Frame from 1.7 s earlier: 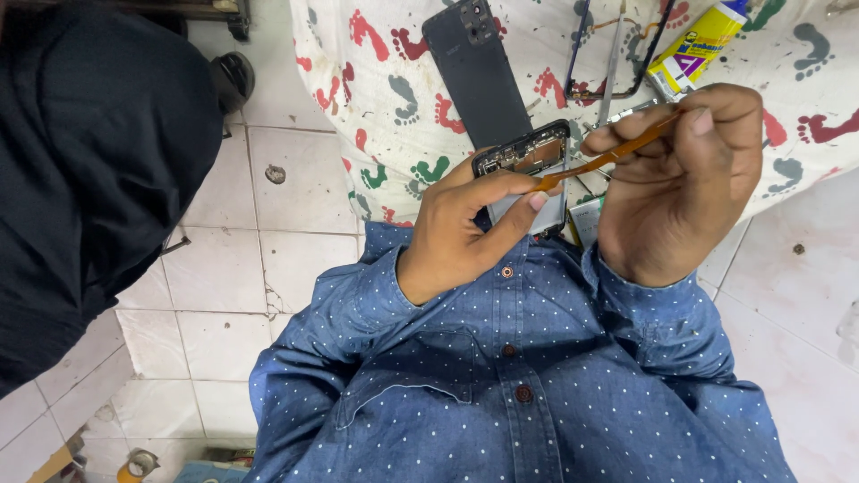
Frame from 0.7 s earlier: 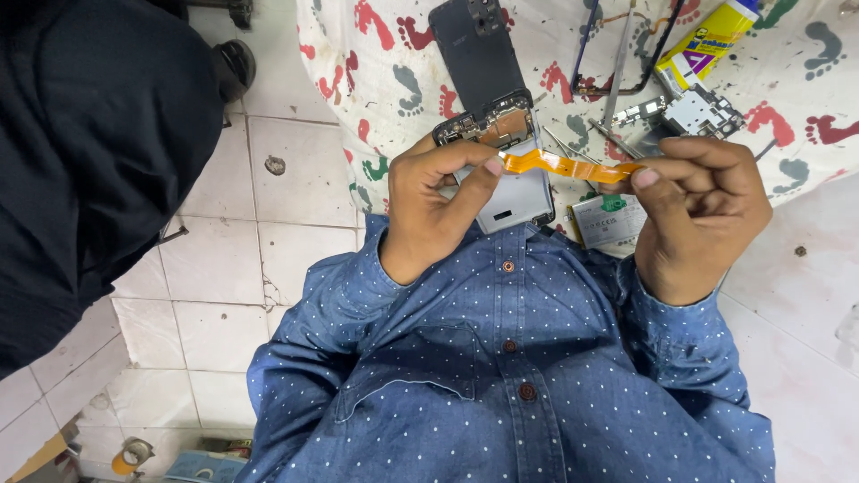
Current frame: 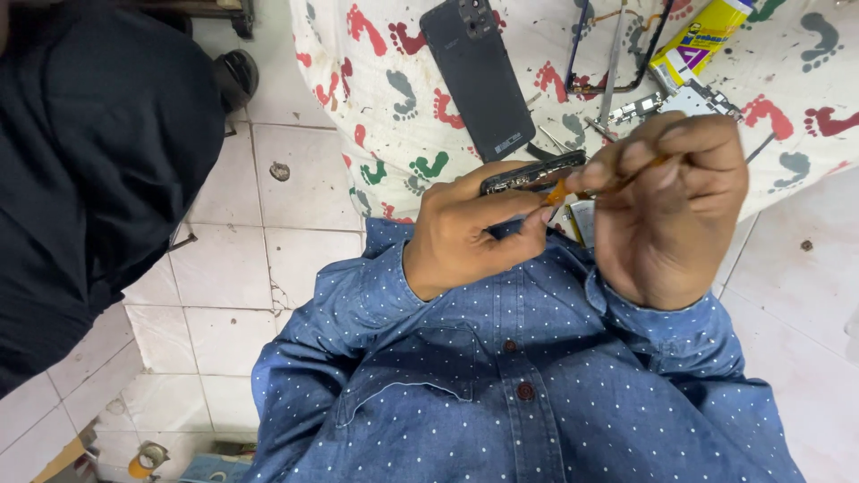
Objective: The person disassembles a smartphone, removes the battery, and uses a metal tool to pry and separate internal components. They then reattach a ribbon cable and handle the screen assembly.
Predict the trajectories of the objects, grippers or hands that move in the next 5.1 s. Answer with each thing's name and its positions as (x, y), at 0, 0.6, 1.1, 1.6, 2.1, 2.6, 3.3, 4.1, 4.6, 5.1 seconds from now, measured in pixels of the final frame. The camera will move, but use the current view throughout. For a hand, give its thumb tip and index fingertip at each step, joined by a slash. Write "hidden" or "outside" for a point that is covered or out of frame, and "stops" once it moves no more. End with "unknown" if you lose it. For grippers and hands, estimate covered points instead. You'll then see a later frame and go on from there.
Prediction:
open smartphone chassis: (532, 184) (517, 183) (507, 184) (512, 198) (537, 211) (522, 172) (494, 161) (560, 192) (560, 204) (560, 206)
orange ribbon cable: (604, 177) (539, 185) hidden hidden hidden (530, 182) (514, 175) (540, 192) hidden hidden
left hand: (543, 217)/(543, 198) (498, 178)/(516, 144) (492, 200)/(520, 170) (510, 216)/(537, 200) (540, 225)/(575, 217) (505, 179)/(490, 121) (496, 165)/(454, 101) (534, 214)/(541, 142) (549, 202)/(560, 163) (548, 207)/(555, 171)
right hand: (667, 165)/(672, 139) (552, 190)/(607, 158) (534, 200)/(595, 160) (537, 204)/(597, 160) (551, 211)/(564, 173) (534, 200)/(566, 131) (532, 192)/(581, 126) (579, 170)/(647, 115) (579, 202)/(602, 170) (571, 208)/(592, 176)

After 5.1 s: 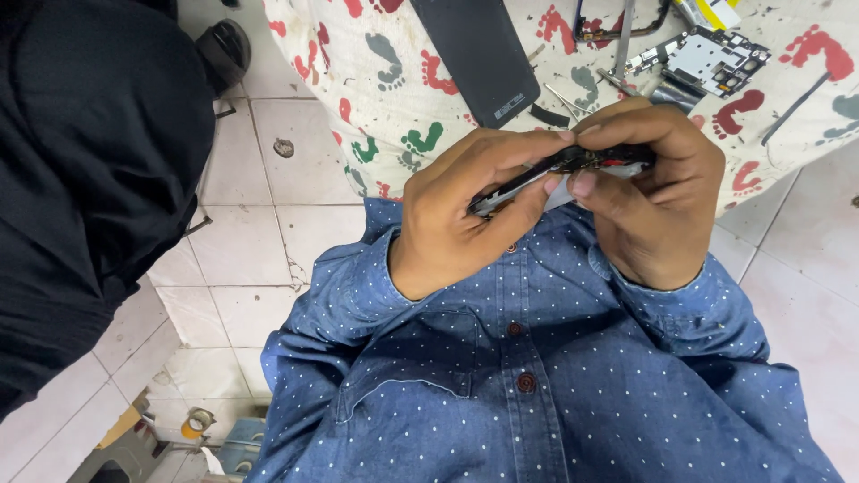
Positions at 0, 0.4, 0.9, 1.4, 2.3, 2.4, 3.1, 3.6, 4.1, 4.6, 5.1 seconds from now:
open smartphone chassis: (558, 180) (558, 177) (558, 176) (553, 182) (547, 152) (547, 150) (538, 161) (550, 164) (545, 188) (538, 195) (534, 204)
left hand: (545, 182)/(548, 142) (545, 179)/(546, 138) (545, 176)/(548, 137) (545, 179)/(548, 141) (521, 142)/(524, 97) (516, 151)/(520, 99) (535, 164)/(538, 119) (544, 176)/(546, 129) (536, 183)/(536, 160) (534, 195)/(527, 166) (537, 198)/(539, 178)
right hand: (573, 181)/(597, 141) (572, 175)/(590, 142) (567, 162)/(597, 127) (565, 161)/(585, 122) (553, 168)/(578, 155) (554, 152)/(571, 139) (551, 142)/(575, 140) (573, 152)/(599, 108) (556, 181)/(591, 145) (549, 193)/(576, 173) (553, 197)/(582, 171)

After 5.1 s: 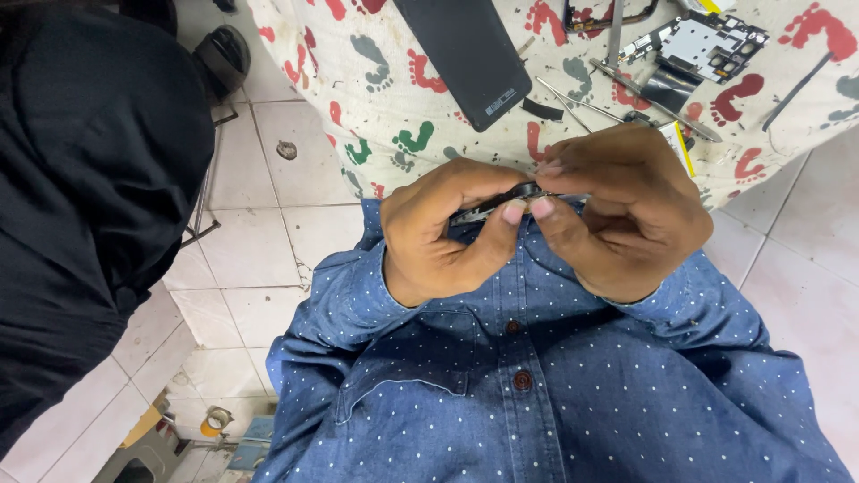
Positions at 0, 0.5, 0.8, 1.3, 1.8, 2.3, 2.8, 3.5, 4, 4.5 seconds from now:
open smartphone chassis: (514, 205) (520, 219) (534, 200) (550, 124) (542, 129) (534, 134) (529, 137) (518, 138) stops
orange ribbon cable: hidden hidden hidden (543, 125) (541, 127) (531, 134) (523, 133) (514, 130) (517, 132) (518, 136)
left hand: (516, 199)/(516, 179) (521, 213)/(511, 194) (525, 200)/(527, 173) (501, 171)/(511, 105) (485, 156)/(492, 105) (494, 146)/(488, 112) (498, 147)/(488, 110) (489, 144)/(471, 117) (484, 148)/(468, 119) (468, 152)/(482, 102)
right hand: (533, 197)/(559, 170) (533, 203)/(560, 185) (543, 185)/(572, 162) (596, 73)/(608, 20) (593, 96)/(606, 46) (591, 108)/(609, 86) (538, 135)/(602, 88) (512, 138)/(583, 99) (501, 139)/(577, 110) (521, 142)/(585, 104)

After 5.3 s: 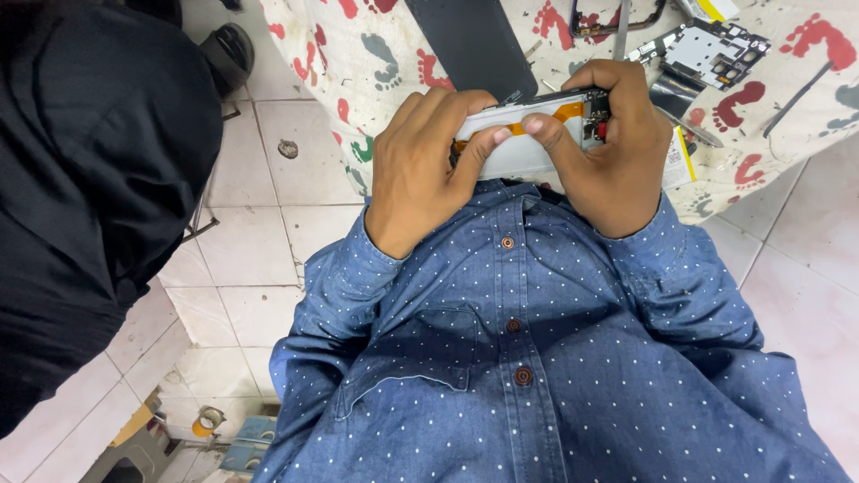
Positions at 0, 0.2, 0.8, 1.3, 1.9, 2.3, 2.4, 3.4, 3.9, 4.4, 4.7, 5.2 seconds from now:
open smartphone chassis: (529, 138) (532, 137) (547, 125) (552, 125) (541, 128) (440, 142) (424, 130) (403, 132) (401, 135) (385, 124) stops
orange ribbon cable: (521, 127) (525, 128) (545, 114) (544, 118) (537, 117) (459, 134) (447, 134) (416, 126) (415, 122) stops
blue and white screen package: hidden hidden hidden hidden hidden hidden hidden hidden hidden outside (636, 38) (628, 202)
left hand: (502, 132)/(486, 103) (508, 131)/(487, 107) (508, 123)/(491, 105) (514, 138)/(499, 102) (500, 138)/(500, 99) (332, 91)/(370, 50) (330, 104)/(369, 60) (458, 91)/(375, 18) (457, 88)/(361, 10) (489, 126)/(457, 45) (476, 169)/(520, 90) (499, 113)/(538, 99)
right hand: (531, 118)/(581, 94) (545, 107)/(579, 92) (522, 119)/(599, 41) (566, 87)/(600, 37) (573, 72)/(600, 47) (518, 137)/(535, 118) (501, 153)/(508, 137) outside outside outside (583, 139)/(626, 26) (541, 239)/(700, 95)

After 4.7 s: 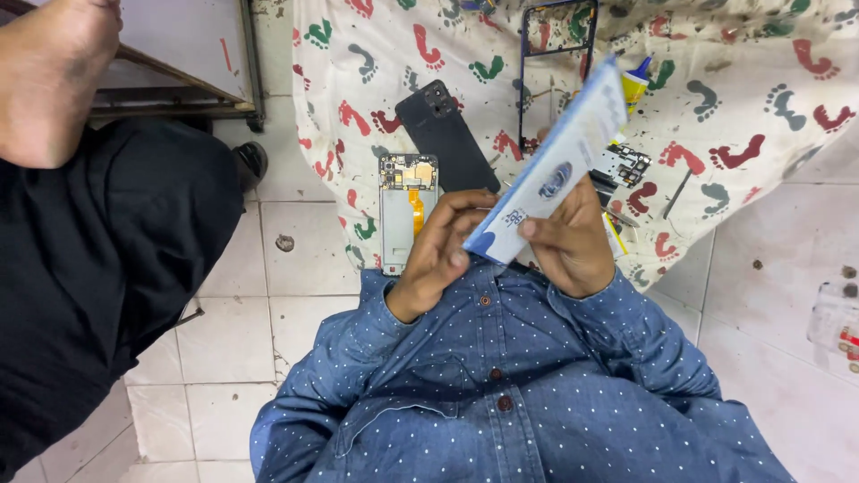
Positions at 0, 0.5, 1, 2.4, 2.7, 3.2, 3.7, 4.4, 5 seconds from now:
blue and white screen package: (550, 168) (563, 265) hidden hidden hidden hidden hidden hidden hidden
replacement phone screen: hidden hidden (496, 186) (502, 214) (501, 212) (496, 212) (502, 214) (450, 214) (489, 223)
small blue tape strip: hidden hidden hidden (518, 220) (508, 218) (503, 219) (503, 217) (503, 214) (564, 116)
left hand: (459, 241)/(484, 196) (471, 211)/(497, 204) (451, 209)/(447, 195) (505, 235)/(492, 207) (499, 232)/(480, 205) (497, 231)/(478, 208) (498, 234)/(480, 210) (460, 216)/(453, 193) (479, 221)/(474, 219)
right hand: (528, 227)/(546, 162) (506, 291)/(582, 194) (735, 28)/outside (523, 231)/(528, 183) (518, 231)/(504, 199) (512, 230)/(501, 201) (513, 231)/(499, 207) (526, 228)/(527, 215) (538, 205)/(553, 146)

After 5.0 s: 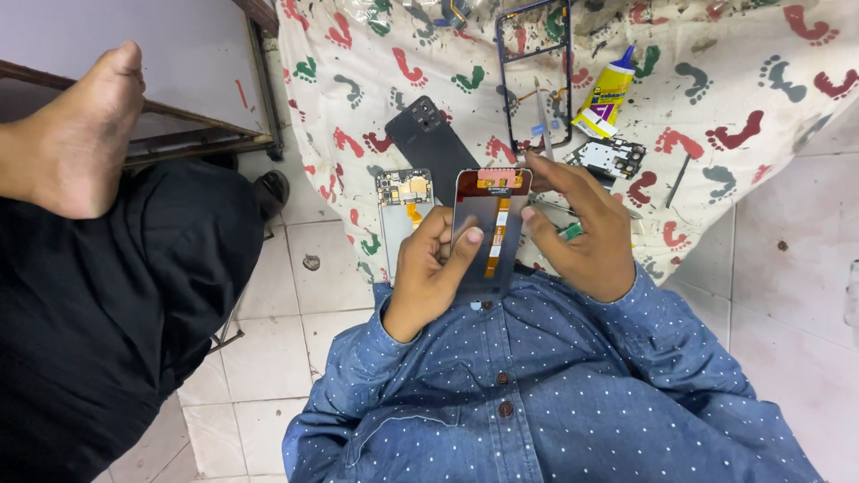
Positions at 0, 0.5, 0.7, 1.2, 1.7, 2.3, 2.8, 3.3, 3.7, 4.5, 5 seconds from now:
replacement phone screen: (486, 233) (511, 249) (507, 249) (502, 255) (507, 256) (509, 257) (509, 254) (504, 252) (507, 255) (520, 223) (524, 226)
left hand: (475, 232)/(472, 230) (499, 244)/(498, 228) (496, 221)/(479, 180) (523, 197)/(534, 169) (478, 187)/(493, 173) (418, 170)/(452, 196) (451, 180)/(367, 90) (326, 169)/(235, 71) (458, 251)/(441, 159) (481, 231)/(512, 200) (501, 239)/(518, 206)
right hand: (528, 213)/(535, 155) (553, 187)/(549, 181) (548, 187)/(543, 182) (542, 200)/(534, 191) (543, 200)/(539, 187) (550, 204)/(548, 188) (550, 203)/(547, 186) (544, 198)/(542, 182) (547, 207)/(546, 191) (535, 233)/(522, 229) (526, 235)/(526, 236)

